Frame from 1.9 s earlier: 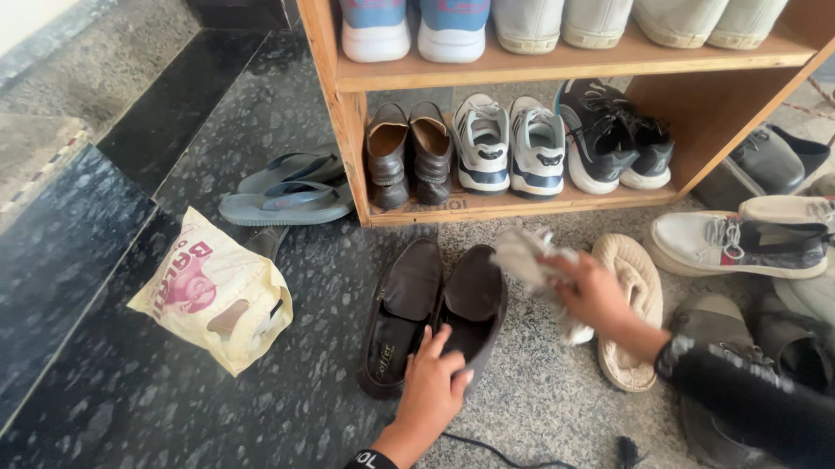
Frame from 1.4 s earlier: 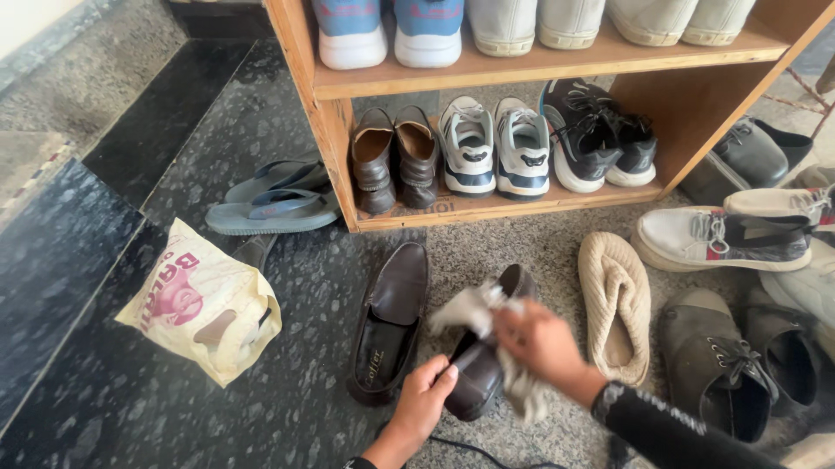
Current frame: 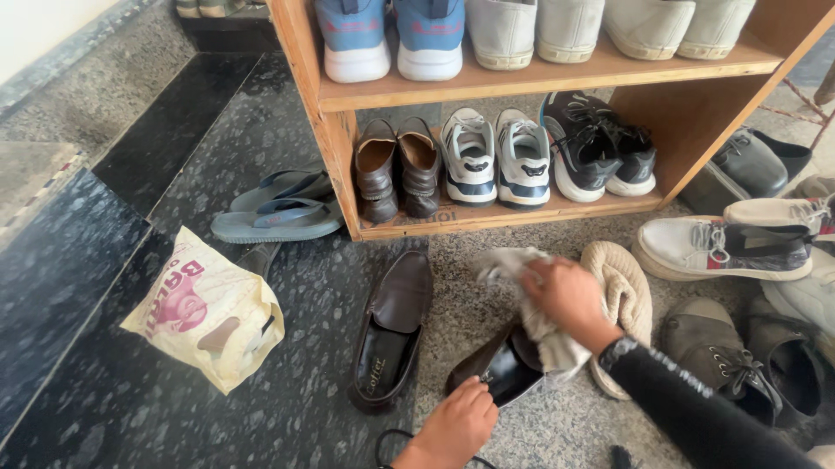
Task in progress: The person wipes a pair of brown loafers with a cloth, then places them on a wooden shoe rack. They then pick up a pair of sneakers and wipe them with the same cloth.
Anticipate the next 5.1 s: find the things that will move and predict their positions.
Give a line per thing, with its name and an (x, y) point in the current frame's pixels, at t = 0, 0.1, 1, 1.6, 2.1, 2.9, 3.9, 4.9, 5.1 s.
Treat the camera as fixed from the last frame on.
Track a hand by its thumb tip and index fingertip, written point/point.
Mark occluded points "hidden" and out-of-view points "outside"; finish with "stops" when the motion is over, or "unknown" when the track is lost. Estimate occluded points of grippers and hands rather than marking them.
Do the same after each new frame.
dark brown leather loafer (right shoe): (504, 362) (505, 362) (508, 328) (495, 354) (505, 346) (504, 352) (504, 354) (497, 357) (502, 352)
off-white wiping cloth: (538, 306) (548, 319) (482, 374) (501, 299) (538, 278) (511, 290) (513, 327) (519, 345) (540, 300)
left hand: (484, 420)/(486, 412) (484, 417)/(484, 412) (483, 416)/(480, 412) (480, 410)/(482, 403) (480, 410)/(481, 405) (474, 396)/(476, 398) (462, 358)/(488, 329) (457, 360)/(473, 324) (457, 359)/(474, 323)
right hand: (524, 281)/(528, 275) (533, 284)/(540, 286) (447, 378)/(453, 368) (493, 291)/(503, 296) (527, 262)/(534, 266) (531, 299)/(533, 287) (521, 340)/(529, 336) (519, 353)/(511, 333) (545, 298)/(545, 287)

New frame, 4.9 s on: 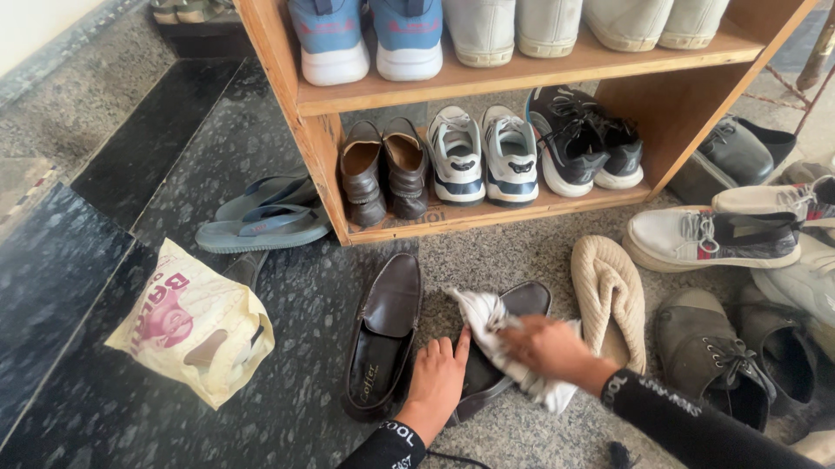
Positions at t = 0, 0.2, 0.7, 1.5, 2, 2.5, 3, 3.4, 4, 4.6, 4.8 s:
dark brown leather loafer (right shoe): (489, 358) (495, 353) (491, 358) (484, 359) (487, 364) (495, 353) (483, 363) (485, 363) (486, 363) (491, 356) (479, 373)
off-white wiping cloth: (511, 345) (530, 300) (523, 302) (493, 338) (505, 344) (492, 370) (522, 337) (519, 338) (504, 367) (485, 378) (540, 363)
left hand: (449, 363)/(464, 326) (449, 362)/(465, 326) (446, 363)/(460, 327) (443, 363)/(454, 332) (444, 367)/(459, 330) (443, 371)/(450, 337) (438, 369)/(451, 329) (437, 371)/(449, 332) (437, 369)/(444, 336) (439, 369)/(439, 332) (429, 358)/(401, 340)
right hand: (512, 354)/(503, 334) (536, 297)/(535, 286) (533, 302)/(531, 297) (496, 345)/(492, 340) (512, 345)/(505, 341) (505, 386)/(490, 367) (528, 344)/(522, 324) (538, 344)/(528, 331) (522, 371)/(520, 362) (515, 402)/(510, 391) (558, 364)/(559, 336)

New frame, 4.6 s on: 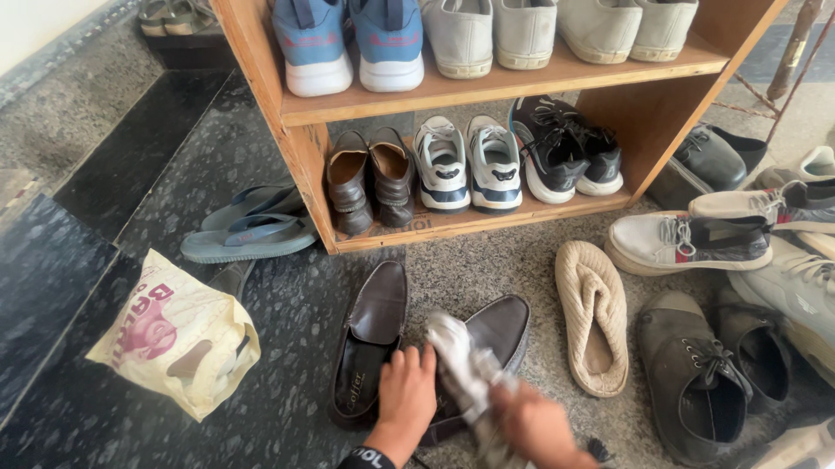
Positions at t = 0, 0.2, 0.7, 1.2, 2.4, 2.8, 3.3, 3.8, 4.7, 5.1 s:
dark brown leather loafer (left shoe): (369, 341) (379, 333) (418, 339) (395, 369) (415, 347) (414, 347) (412, 353) (411, 349) (413, 340) (414, 333)
dark brown leather loafer (right shoe): (478, 358) (466, 375) (470, 379) (480, 368) (478, 377) (481, 375) (481, 379) (483, 374) (483, 364) (477, 355)
off-white wiping cloth: (472, 380) (527, 365) (510, 347) (418, 294) (490, 292) (494, 281) (513, 283) (485, 264) (518, 262) (474, 270)
left hand: (426, 372)/(425, 335) (416, 362)/(387, 345) (444, 369)/(439, 354) (439, 374)/(441, 367) (435, 377)/(436, 375) (435, 380)/(435, 376) (436, 379)/(436, 375) (437, 377)/(437, 371) (439, 374)/(432, 371) (377, 367)/(370, 334)
right hand: (502, 403)/(497, 392) (543, 364)/(544, 337) (519, 352)/(519, 319) (451, 326)/(421, 312) (527, 335)/(509, 315) (516, 311)/(508, 291) (497, 310)/(479, 290) (478, 293)/(446, 272) (535, 282)/(515, 264) (436, 421)/(432, 388)

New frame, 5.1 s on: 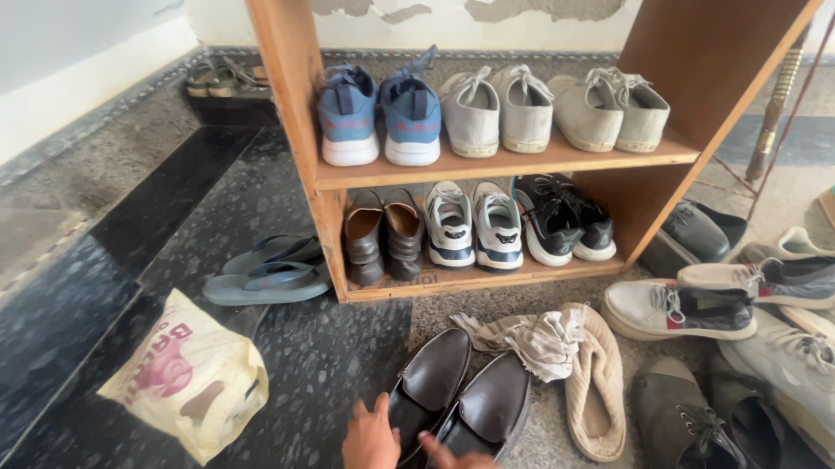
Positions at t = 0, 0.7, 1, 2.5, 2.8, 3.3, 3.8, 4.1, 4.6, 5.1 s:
dark brown leather loafer (left shoe): (425, 388) (418, 373) (436, 352) (373, 230) (373, 231) (373, 225) (372, 219) stops
dark brown leather loafer (right shoe): (487, 414) (483, 361) (493, 363) (415, 226) stops
left hand: (389, 420)/(383, 386) (413, 368)/(401, 367) (448, 368)/(421, 338) (383, 251)/(367, 222) (373, 256)/(366, 226) (379, 250)/(362, 224) (378, 237)/(368, 214) (390, 244)/(371, 207) (372, 242)/(373, 217) (384, 244)/(380, 205)
right hand: outside/(441, 446) (461, 414)/(448, 383) (459, 383)/(451, 336) (399, 248)/(390, 219) (395, 255)/(380, 216) (400, 249)/(415, 218) (402, 245)/(408, 211) (399, 241)/(416, 209) (404, 241)/(412, 212) (401, 240)/(420, 200)

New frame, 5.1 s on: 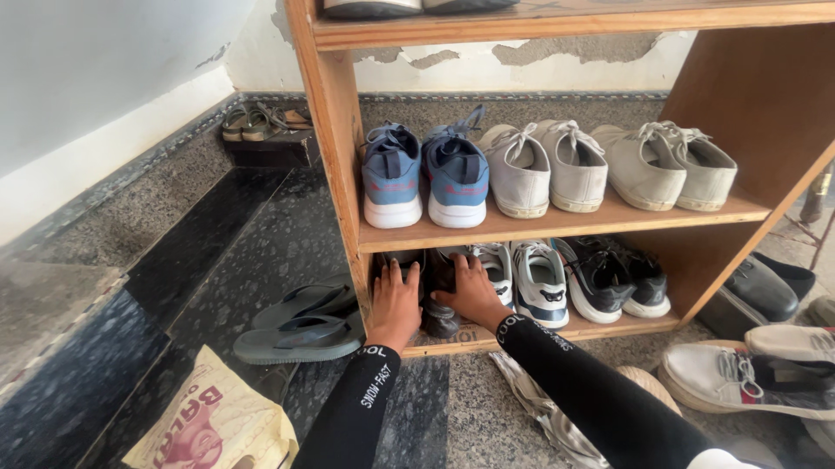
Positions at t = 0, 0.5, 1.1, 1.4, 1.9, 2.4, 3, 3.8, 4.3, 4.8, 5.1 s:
dark brown leather loafer (left shoe): (399, 270) (404, 268) (414, 285) stops
off-white wiping cloth: (545, 414) (545, 414) (545, 414) (545, 414) (545, 414) (551, 406) (595, 408) (610, 409) (617, 412) (636, 434) (636, 440)
left hand: (418, 304)/(414, 262) (430, 300)/(431, 260) (484, 303)/(499, 264) (556, 311)/(579, 277) (600, 380)/(620, 334) outside/(611, 411) (639, 425)/(633, 398) (660, 428)/(638, 390) (670, 434)/(649, 393) (696, 456)/(674, 413) (694, 465)/(674, 421)
right hand: (436, 298)/(456, 254) (449, 297)/(459, 250) (505, 322)/(509, 268) (569, 313)/(578, 258) (649, 359)/(665, 302) (652, 424)/(659, 365) (655, 462)/(662, 388) outside outside outside outside

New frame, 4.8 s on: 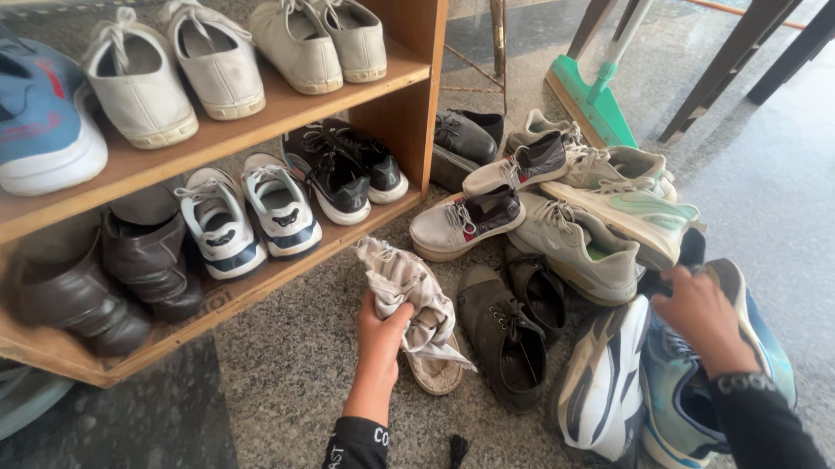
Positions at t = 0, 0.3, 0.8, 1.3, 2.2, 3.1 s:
off-white wiping cloth: (412, 300) (412, 306) (348, 305) (245, 306) (245, 333) (296, 337)
dark purple and white sneaker: (604, 379) (605, 388) (564, 388) (349, 337) (320, 384) (245, 370)
left hand: (410, 306)/(394, 278) (410, 313)/(395, 284) (343, 311)/(319, 284) (274, 325)/(239, 304) (255, 354)/(211, 341) (309, 371)/(276, 338)
right hand: (656, 296)/(666, 269) (605, 352)/(650, 344) (590, 342)/(585, 347) (341, 380)/(330, 285) (394, 384)/(356, 314) (463, 254)/(454, 214)

